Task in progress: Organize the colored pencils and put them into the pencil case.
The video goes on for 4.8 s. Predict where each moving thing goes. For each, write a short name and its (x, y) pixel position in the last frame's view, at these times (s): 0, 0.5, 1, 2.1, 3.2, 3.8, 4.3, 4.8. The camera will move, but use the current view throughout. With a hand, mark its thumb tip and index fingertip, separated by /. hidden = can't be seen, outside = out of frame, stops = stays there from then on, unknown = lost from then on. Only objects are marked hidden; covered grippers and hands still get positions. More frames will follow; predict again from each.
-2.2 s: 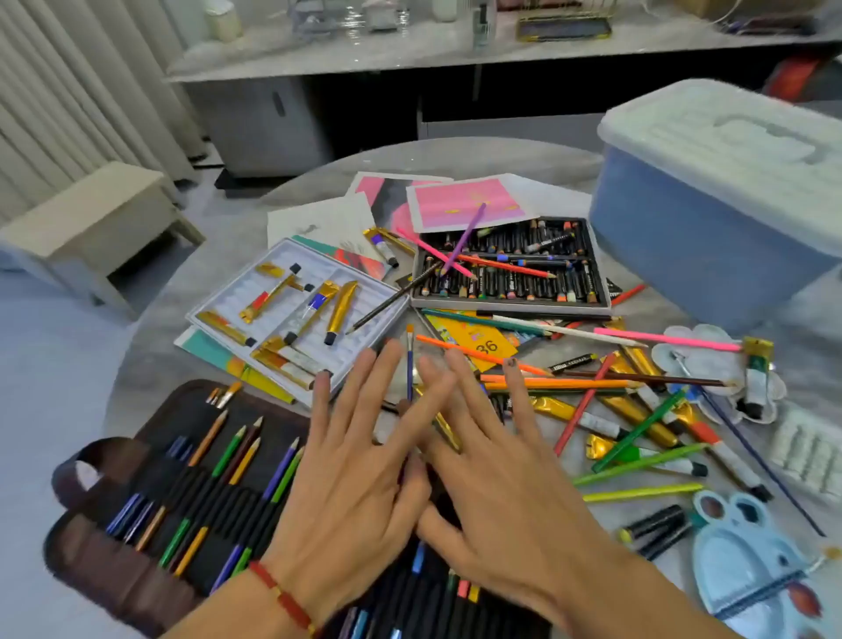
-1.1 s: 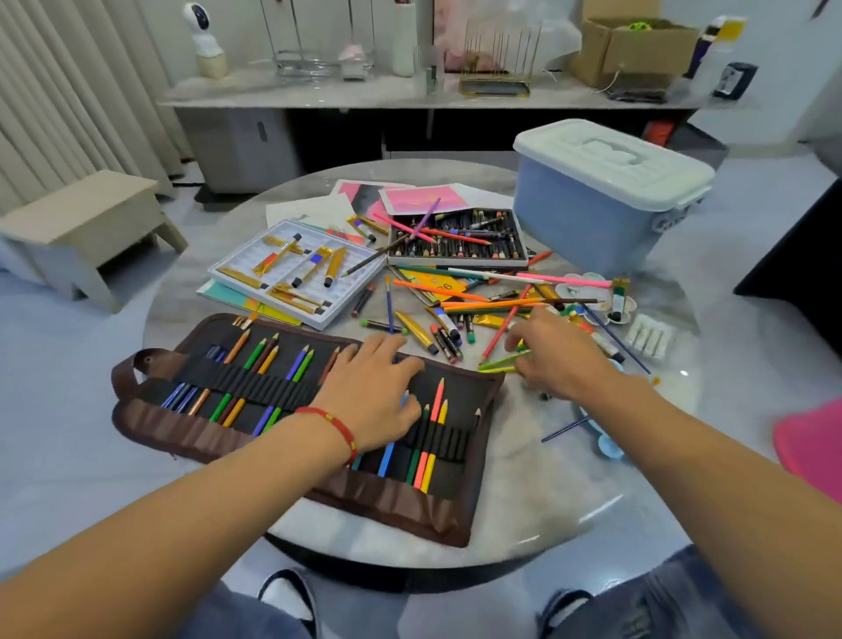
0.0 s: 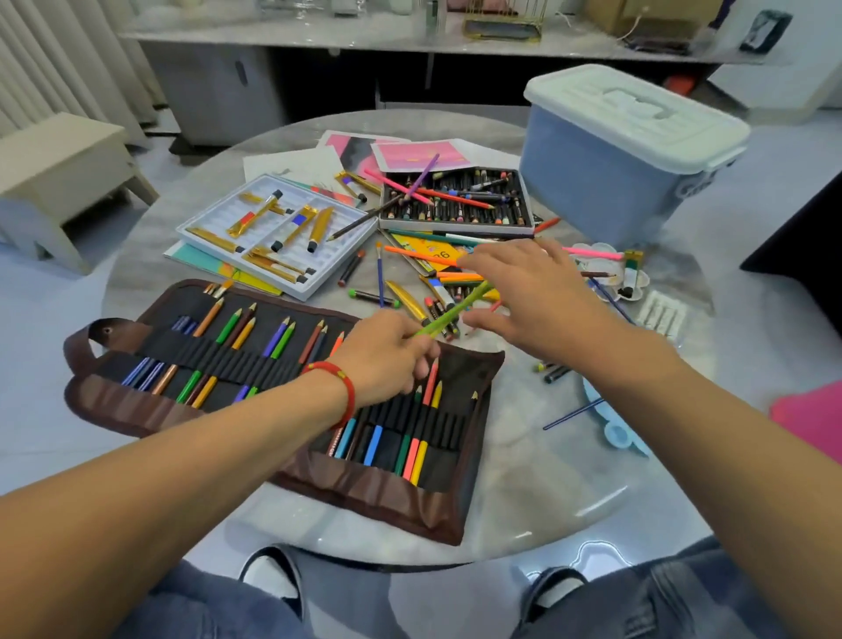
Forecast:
yellow pencil: (458, 311) (482, 305) (508, 343) (484, 362) (468, 421) (465, 435) stops
light green pencil: (451, 312) (451, 281) (477, 347) (478, 354) (464, 338) (460, 341) (463, 337) (518, 354)
left hand: (427, 332)/(432, 358) (424, 326)/(429, 357) (504, 458)/(436, 420) (503, 449)/(435, 423) (429, 415)/(424, 418) (424, 426)/(424, 420) (436, 418)/(425, 419) (508, 477)/(460, 390)
right hand: (463, 311)/(466, 262) (500, 286)/(497, 308) (521, 307)/(521, 325) (515, 349)/(499, 319) (460, 373)/(489, 350) (465, 377)/(477, 362) (493, 369)/(472, 355) (522, 316)/(518, 327)

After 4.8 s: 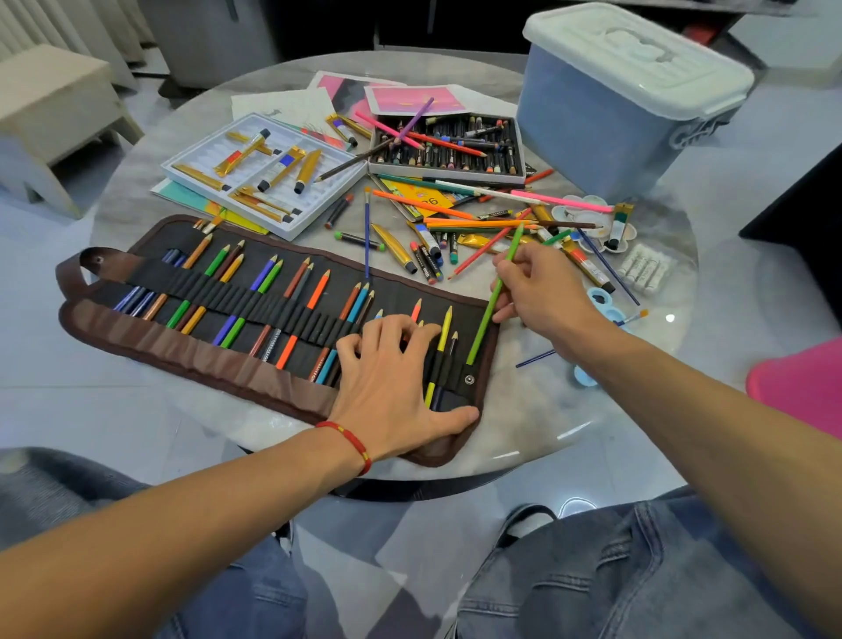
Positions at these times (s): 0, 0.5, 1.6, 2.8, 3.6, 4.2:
light green pencil: (495, 295) (491, 295) (454, 372) stops
dark green pencil: (555, 238) (555, 238) (555, 238) (471, 297) (445, 310) (432, 343)
left hand: (475, 406)/(436, 328) (478, 407)/(435, 329) (439, 358)/(430, 330) (384, 350)/(407, 328) stops
right hand: (501, 259)/(498, 271) (499, 265)/(507, 273) (478, 309)/(485, 292) (448, 323)/(422, 322) (482, 257)/(468, 255) (466, 297)/(448, 290)

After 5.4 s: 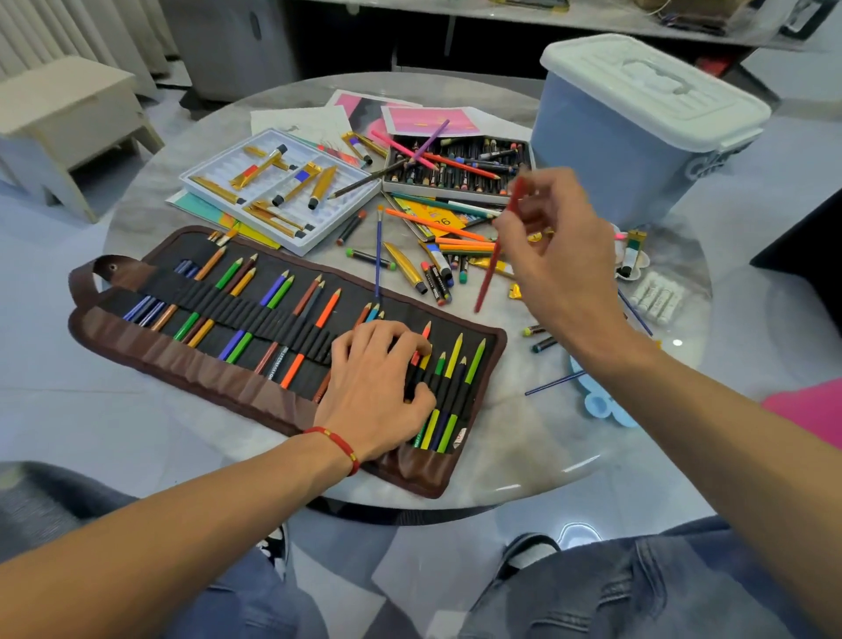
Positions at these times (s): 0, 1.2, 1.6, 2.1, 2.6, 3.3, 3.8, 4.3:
red pencil: (499, 244) (453, 325) (424, 383) (414, 401) stops
neon orange pencil: (434, 225) (434, 225) (434, 225) (434, 225) (434, 225) (443, 215) (430, 309) (440, 297)
left hand: (421, 384)/(424, 354) (400, 361)/(423, 352) (395, 361)/(422, 349) (393, 331)/(405, 320) (395, 265)/(399, 253) (362, 220)/(368, 198) (432, 311)/(431, 320) (396, 377)/(397, 338)
right hand: (509, 212)/(517, 189) (473, 302)/(476, 277) (449, 338)/(463, 320) (440, 325)/(458, 299) (448, 256)/(446, 253) (473, 217)/(468, 215) (461, 265)/(464, 266) (469, 253)/(466, 267)

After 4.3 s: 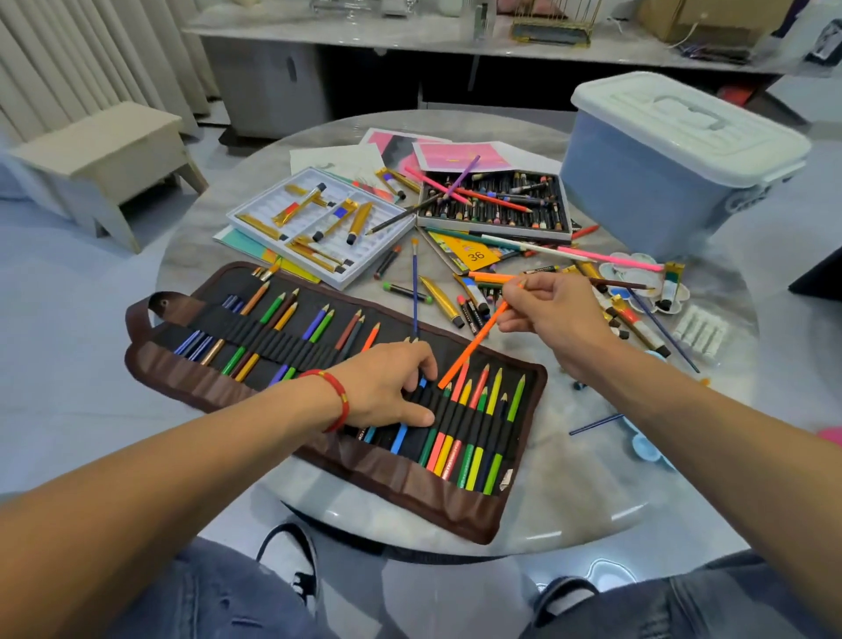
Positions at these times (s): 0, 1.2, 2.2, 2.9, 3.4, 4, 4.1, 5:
neon orange pencil: (480, 333) (460, 355) (427, 428) (426, 427) (424, 432) (421, 439) stops
brown pencil: (605, 282) (605, 282) (605, 282) (605, 282) (605, 282) (592, 282) (588, 279) (515, 306)
brown roll-up pencil case: (335, 382) (336, 399) (338, 404) (336, 402) stops
left hand: (437, 415)/(437, 374) (429, 437)/(435, 388) (414, 430)/(443, 389) (416, 463)/(448, 363) (414, 426)/(442, 363) (429, 370)/(451, 357) (434, 357)/(454, 352) (387, 385)/(412, 375)
right hand: (508, 289)/(505, 303) (471, 308)/(481, 296) (446, 382)/(464, 370) (449, 369)/(462, 362) (436, 383)/(448, 374) (597, 293)/(591, 285) (610, 283)/(600, 274) (534, 307)/(522, 302)

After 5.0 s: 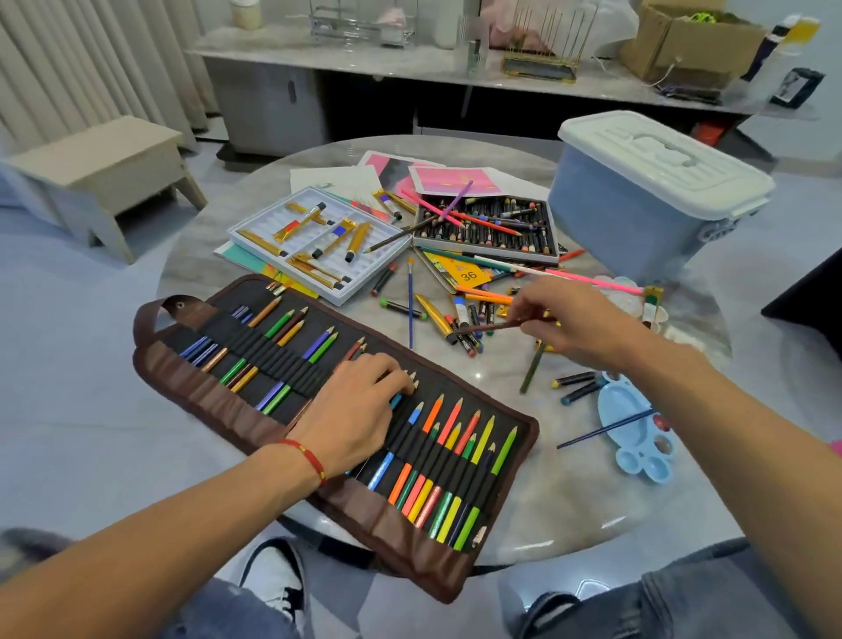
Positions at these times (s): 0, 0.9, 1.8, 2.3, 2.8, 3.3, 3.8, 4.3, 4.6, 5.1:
brown pencil: (507, 324) (411, 396) (410, 405) (410, 407) (388, 449) (405, 432) stops
dark olive pencil: (534, 365) (534, 365) (534, 365) (534, 365) (534, 365) (544, 363) (454, 381) stops
left hand: (383, 398)/(407, 389) (367, 392)/(401, 381) (376, 391)/(397, 384) (373, 392)/(397, 385) (376, 394)/(399, 385) (408, 405)/(410, 383) (420, 436)/(418, 380) stops
right hand: (524, 326)/(513, 321) (432, 378)/(420, 386) (454, 365)/(446, 349) (446, 367)/(443, 352) (411, 410)/(422, 386) (537, 350)/(547, 323) (440, 374)/(489, 297) (434, 381)/(485, 302) (441, 382)/(479, 317) (425, 382)/(467, 341)

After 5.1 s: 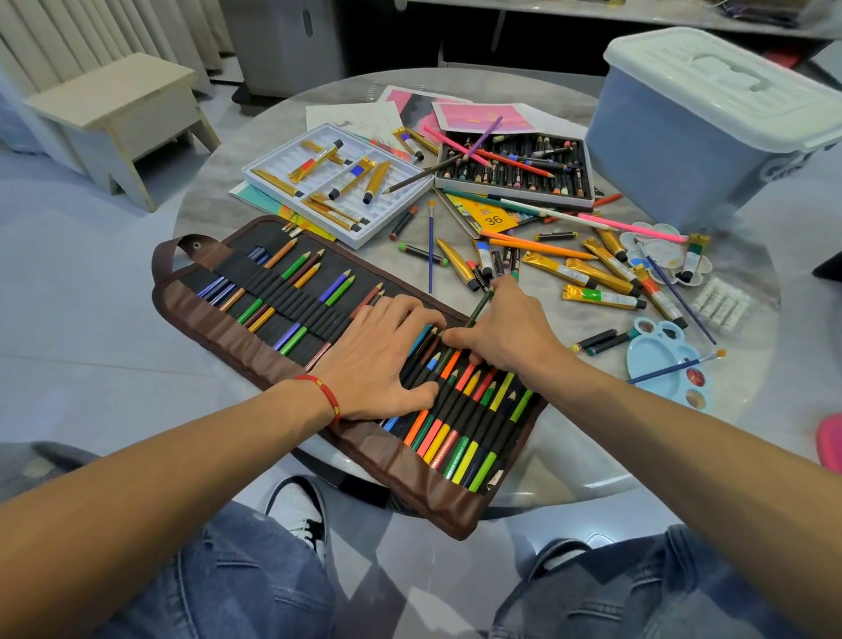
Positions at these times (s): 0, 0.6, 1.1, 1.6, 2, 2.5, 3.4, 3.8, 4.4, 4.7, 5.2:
dark olive pencil: (468, 325) (448, 354) (449, 357) (439, 369) (425, 391) stops
orange pencil: (539, 246) (539, 246) (539, 246) (539, 246) (539, 246) (534, 245) (450, 263) (420, 268) (430, 286) (438, 290) (430, 299)
yellow-orange pencil: (537, 250) (537, 250) (537, 250) (537, 250) (537, 250) (534, 249) (449, 258) (410, 265) (389, 269) (386, 281) (385, 282)
left hand: (438, 380)/(438, 322) (430, 347)/(436, 322) (429, 346)/(435, 324) (432, 347)/(434, 323) (432, 351)/(435, 322) (473, 257)/(475, 248) (417, 268)/(424, 232) (386, 271)/(391, 293) (363, 289)/(350, 299) (360, 308)/(352, 303) (359, 309)/(350, 307)
right hand: (443, 327)/(490, 288) (457, 344)/(473, 321) (435, 349)/(472, 322) (429, 366)/(458, 331) (427, 382)/(453, 358) (583, 236)/(574, 227) (457, 264)/(463, 260) (425, 270)/(432, 245) (453, 242)/(447, 255) (459, 249)/(463, 248) (441, 257)/(462, 243)

